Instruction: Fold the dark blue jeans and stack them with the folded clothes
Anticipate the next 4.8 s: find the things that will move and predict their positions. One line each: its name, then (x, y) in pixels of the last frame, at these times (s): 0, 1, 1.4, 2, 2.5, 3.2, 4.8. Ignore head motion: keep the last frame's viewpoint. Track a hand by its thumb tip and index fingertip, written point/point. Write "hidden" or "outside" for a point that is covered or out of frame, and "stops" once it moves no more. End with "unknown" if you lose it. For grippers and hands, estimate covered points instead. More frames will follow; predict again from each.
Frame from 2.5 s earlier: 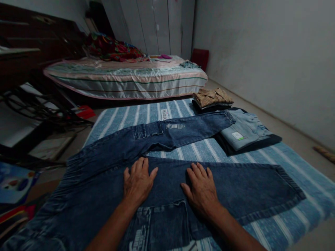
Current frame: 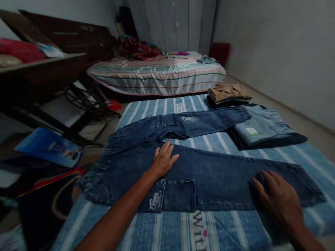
left hand: (176, 155)/(174, 147) (160, 168)/(162, 156) (160, 169)/(160, 157) (160, 167)/(160, 157) (160, 167)/(159, 157) (161, 167)/(158, 157) (160, 166)/(153, 155)
right hand: (253, 180)/(258, 173) (146, 161)/(144, 165) (156, 143)/(156, 145) (160, 144)/(163, 146) (157, 144)/(161, 147) (159, 142)/(160, 142) (151, 148)/(151, 151)

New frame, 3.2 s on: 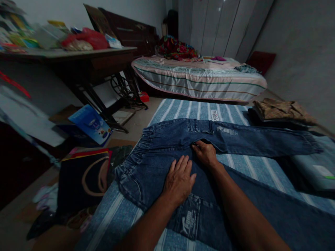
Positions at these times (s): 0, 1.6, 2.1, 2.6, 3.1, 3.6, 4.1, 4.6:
left hand: (194, 174)/(192, 162) (193, 173)/(186, 158) (190, 173)/(189, 156) (191, 173)/(187, 158) (174, 169)/(170, 158) (172, 172)/(169, 159) (133, 226)/(161, 202) (145, 204)/(153, 203)
right hand: (193, 146)/(193, 145) (188, 150)/(185, 153) (176, 145)/(174, 144) (175, 146)/(174, 143) (176, 145)/(174, 144) (164, 154)/(158, 152) stops

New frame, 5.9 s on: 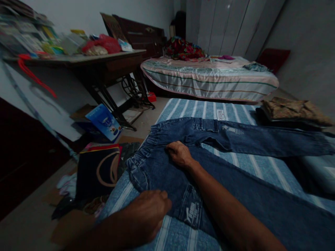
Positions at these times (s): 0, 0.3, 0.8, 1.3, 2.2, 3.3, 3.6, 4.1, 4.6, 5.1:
left hand: (166, 205)/(171, 207) (182, 172)/(181, 165) (178, 167)/(178, 157) (177, 163)/(175, 151) (176, 166)/(174, 157) (177, 168)/(177, 159) (178, 167)/(176, 158) (177, 168)/(177, 160) (177, 167)/(176, 157) (178, 166)/(174, 155)
right hand: (170, 151)/(165, 150) (173, 147)/(167, 147) (175, 146)/(171, 145) (178, 156)/(172, 154) (182, 159)/(176, 153) (148, 144)/(144, 144) (156, 151)/(162, 151) (171, 145)/(167, 145) (170, 138)/(167, 139) (174, 128)/(176, 127)

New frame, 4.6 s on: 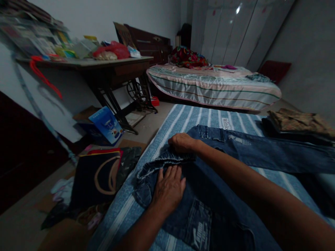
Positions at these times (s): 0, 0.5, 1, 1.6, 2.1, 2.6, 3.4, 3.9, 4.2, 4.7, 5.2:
left hand: (183, 178)/(182, 167) (184, 176)/(179, 163) (181, 173)/(176, 162) (179, 173)/(173, 159) (175, 174)/(174, 159) (181, 172)/(173, 158) (166, 184)/(161, 167) (170, 181)/(164, 168) (203, 197)/(197, 178) (226, 219)/(222, 196) outside/(251, 230)
right hand: (176, 146)/(172, 146) (182, 136)/(183, 134) (178, 130)/(183, 123) (172, 160)/(167, 160) (176, 174)/(174, 161) (196, 174)/(196, 161) (218, 179)/(214, 167) (242, 194)/(232, 181) (242, 213)/(233, 195) (248, 230)/(237, 209) outside/(308, 239)

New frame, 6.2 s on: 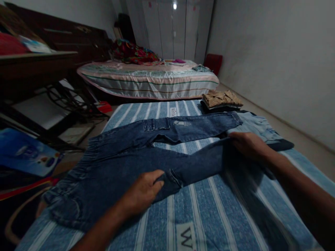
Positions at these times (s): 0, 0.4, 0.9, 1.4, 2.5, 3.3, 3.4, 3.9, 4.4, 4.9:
left hand: (164, 183)/(168, 185) (165, 178)/(166, 180) (167, 179)/(167, 178) (167, 178)/(167, 177) (164, 175)/(165, 172) (164, 174)/(161, 176) (164, 173)/(160, 176) (164, 174)/(160, 176) (163, 176)/(161, 174) (126, 185)/(136, 168)
right hand: (236, 142)/(229, 143) (182, 186)/(175, 180) (198, 170)/(196, 160) (215, 168)/(214, 157) (260, 158)/(253, 154) (185, 168)/(185, 164) (188, 165)/(187, 155) (198, 149)/(197, 143) (173, 192)/(165, 181) (167, 168)/(167, 170)

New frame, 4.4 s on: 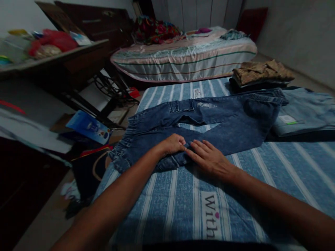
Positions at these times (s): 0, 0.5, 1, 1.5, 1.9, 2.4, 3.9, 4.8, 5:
dark blue cargo jeans: (175, 130) (176, 131) (173, 130) (173, 133) (172, 131) (172, 129) (175, 125) stops
left hand: (186, 150)/(185, 148) (157, 152)/(163, 141) (170, 154)/(168, 139) (151, 153)/(147, 148) (142, 149)/(141, 148) (147, 164)/(150, 155) (192, 149)/(196, 145) (196, 150)/(194, 148) (196, 150)/(195, 148)
right hand: (196, 163)/(189, 154) (190, 143)/(190, 145) (186, 139)/(188, 141) (186, 138)/(191, 143) (186, 138)/(193, 143) (218, 126)/(210, 126) (202, 156)/(202, 154) stops

